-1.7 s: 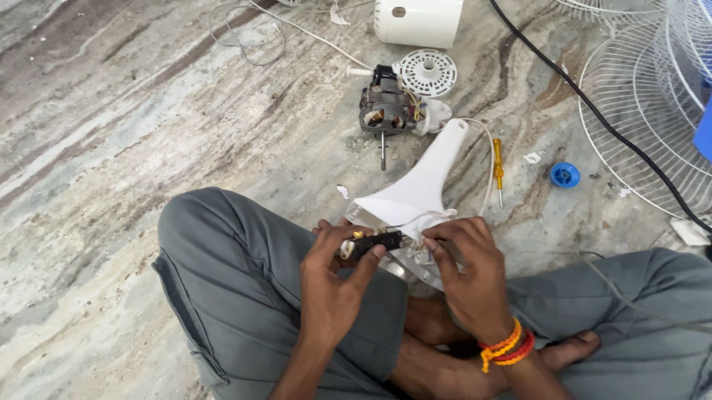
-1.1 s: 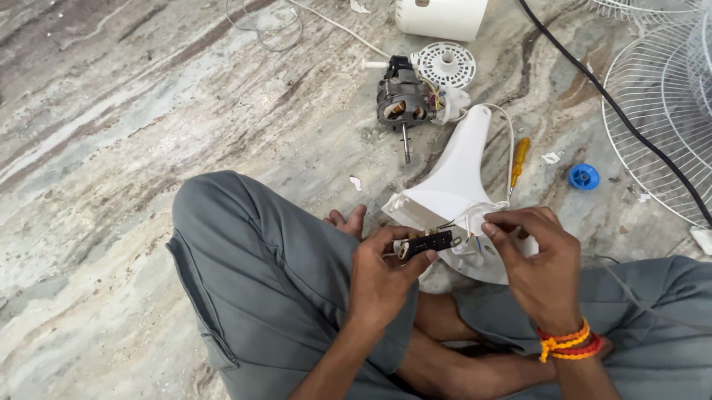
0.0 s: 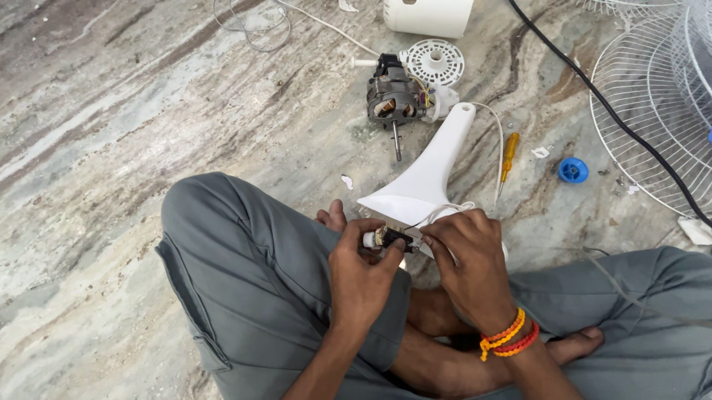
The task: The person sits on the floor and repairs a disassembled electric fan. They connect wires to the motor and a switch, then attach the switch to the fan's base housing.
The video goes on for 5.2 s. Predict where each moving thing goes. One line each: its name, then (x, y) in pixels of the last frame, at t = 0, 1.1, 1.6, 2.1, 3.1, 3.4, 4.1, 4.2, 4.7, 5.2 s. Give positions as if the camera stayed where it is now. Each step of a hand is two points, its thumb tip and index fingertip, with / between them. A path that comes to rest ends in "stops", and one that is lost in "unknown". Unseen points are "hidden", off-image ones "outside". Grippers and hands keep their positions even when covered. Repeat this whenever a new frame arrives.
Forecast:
black fan speed switch: (392, 238) (399, 239) (400, 239) (400, 240) (402, 242) (401, 242) (405, 246) (406, 247) (406, 246) (401, 249)
left hand: (400, 243)/(379, 227) (404, 244)/(393, 232) (406, 244)/(395, 232) (407, 246)/(395, 232) (410, 254)/(402, 232) (412, 254)/(404, 229) (412, 259)/(413, 235) (412, 260)/(414, 235) (406, 259)/(411, 236) (404, 261)/(407, 239)

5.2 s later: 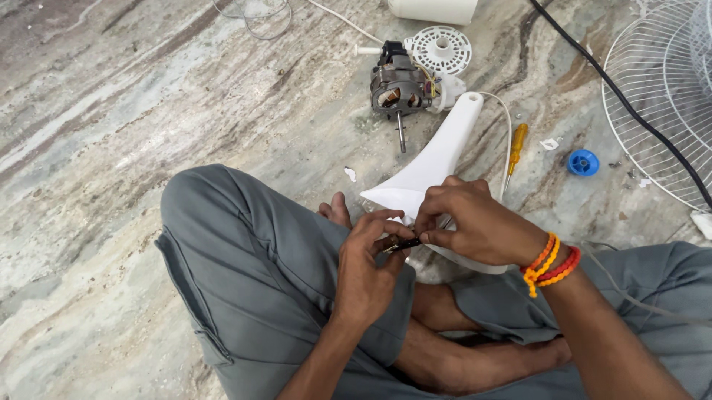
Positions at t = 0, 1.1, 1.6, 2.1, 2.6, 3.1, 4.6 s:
black fan speed switch: (403, 243) (410, 237) (407, 236) (410, 234) (402, 227) (399, 222) (505, 104)
white fan base housing: (425, 180) (425, 180) (425, 180) (425, 180) (425, 180) (432, 186) (464, 198)
left hand: (406, 256)/(410, 234) (407, 239)/(406, 224) (401, 231)/(407, 230) (402, 229)/(407, 223) (396, 224)/(387, 206) (391, 219)/(383, 204) (534, 62)/(489, 99)
right hand: (425, 246)/(419, 235) (443, 246)/(416, 224) (439, 256)/(428, 233) (428, 231)/(428, 221) (481, 249)/(485, 237) (482, 239)/(486, 188) (511, 233)/(550, 192)

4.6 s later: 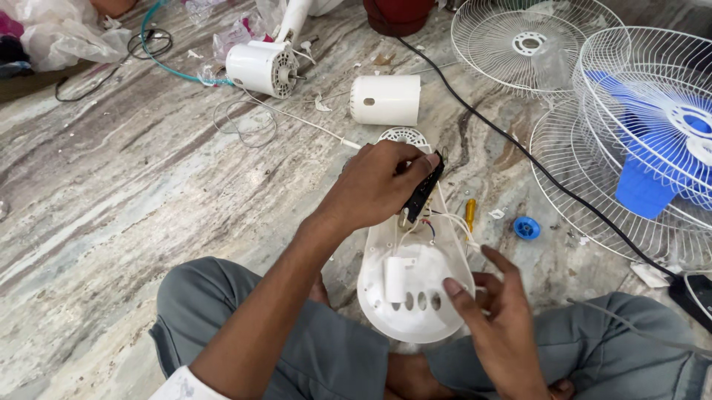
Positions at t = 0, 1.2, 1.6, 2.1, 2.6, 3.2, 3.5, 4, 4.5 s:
black fan speed switch: (424, 187) (420, 179) (435, 182) (419, 196) (358, 260) (348, 273) (346, 280) (355, 246) (349, 260)
white fan base housing: (414, 261) (420, 259) (430, 275) (429, 284) (418, 314) (406, 287) (401, 260) (392, 238) (386, 237)
left hand: (435, 159)/(414, 184) (431, 150)/(418, 183) (446, 141)/(434, 178) (431, 157)/(425, 179) (364, 264)/(355, 220) (351, 268)/(338, 240) (349, 274)/(333, 249) (353, 244)/(337, 226) (346, 256)/(337, 239)
right hand: (454, 288)/(482, 251) (428, 221)/(426, 210) (453, 233)/(450, 221) (446, 240)/(445, 230) (406, 285)/(407, 274) (397, 267)/(390, 259) (397, 271)/(380, 259) (397, 245)/(395, 237) (382, 263)/(381, 254)

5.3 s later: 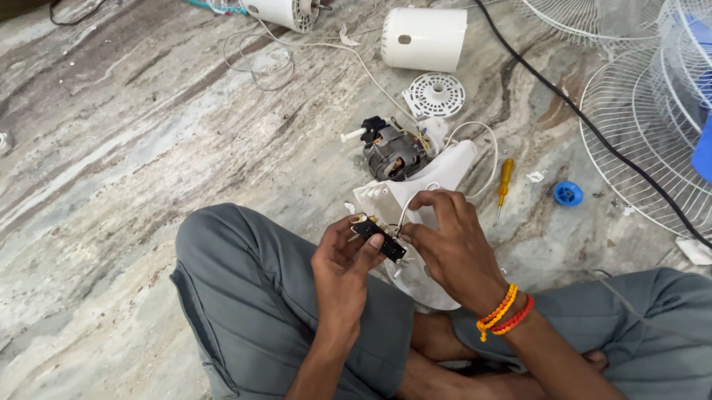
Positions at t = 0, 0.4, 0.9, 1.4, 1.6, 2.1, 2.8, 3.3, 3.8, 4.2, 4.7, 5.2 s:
left hand: (378, 237)/(365, 219) (381, 243)/(371, 222) (387, 245)/(372, 222) (380, 252)/(370, 228) (371, 245)/(364, 221) (378, 250)/(366, 226) stops
right hand: (409, 243)/(405, 232) (406, 245)/(405, 234) (402, 248)/(403, 237) (401, 245)/(397, 236) (399, 244)/(398, 234) (397, 248)/(396, 240) (393, 246)/(393, 238) stops

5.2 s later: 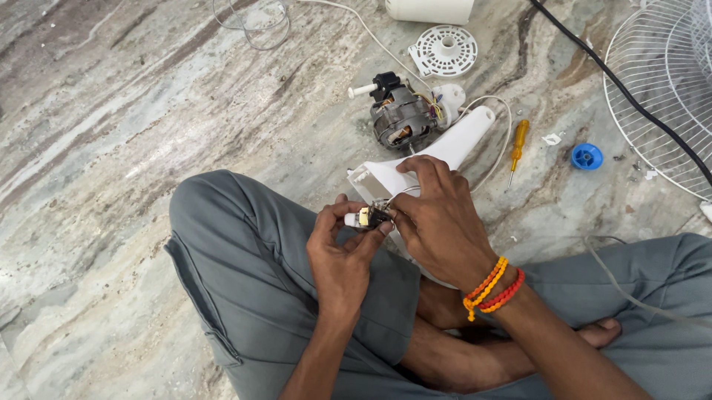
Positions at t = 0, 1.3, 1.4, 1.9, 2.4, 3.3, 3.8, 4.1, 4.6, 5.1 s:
left hand: (385, 225)/(367, 208) (387, 225)/(370, 208) (387, 225)/(370, 208) (383, 228)/(371, 210) (385, 232)/(375, 210) (386, 232)/(376, 208) (380, 219)/(377, 198) (380, 207)/(378, 206) (387, 208)/(388, 212) (381, 203)/(387, 212)

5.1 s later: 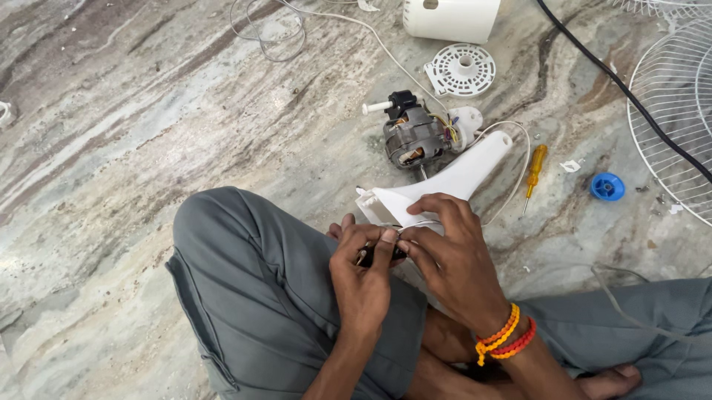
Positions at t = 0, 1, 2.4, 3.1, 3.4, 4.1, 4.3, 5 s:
black fan speed switch: (380, 253) (376, 254) (402, 239) (403, 233) (405, 231) (403, 227) stops
white fan base housing: (422, 198) (420, 200) (442, 191) (452, 179) stops
left hand: (390, 231)/(396, 240) (396, 238)/(400, 236) (395, 224)/(397, 223) (420, 240)/(406, 218) (421, 237)/(404, 217) (418, 234)/(394, 216) (414, 238)/(393, 220) (412, 235)/(395, 219)
right hand: (405, 246)/(405, 236) (407, 245)/(406, 235) (419, 229)/(414, 215) (424, 225)/(419, 212) (428, 227)/(419, 214) (421, 220)/(427, 207) stops

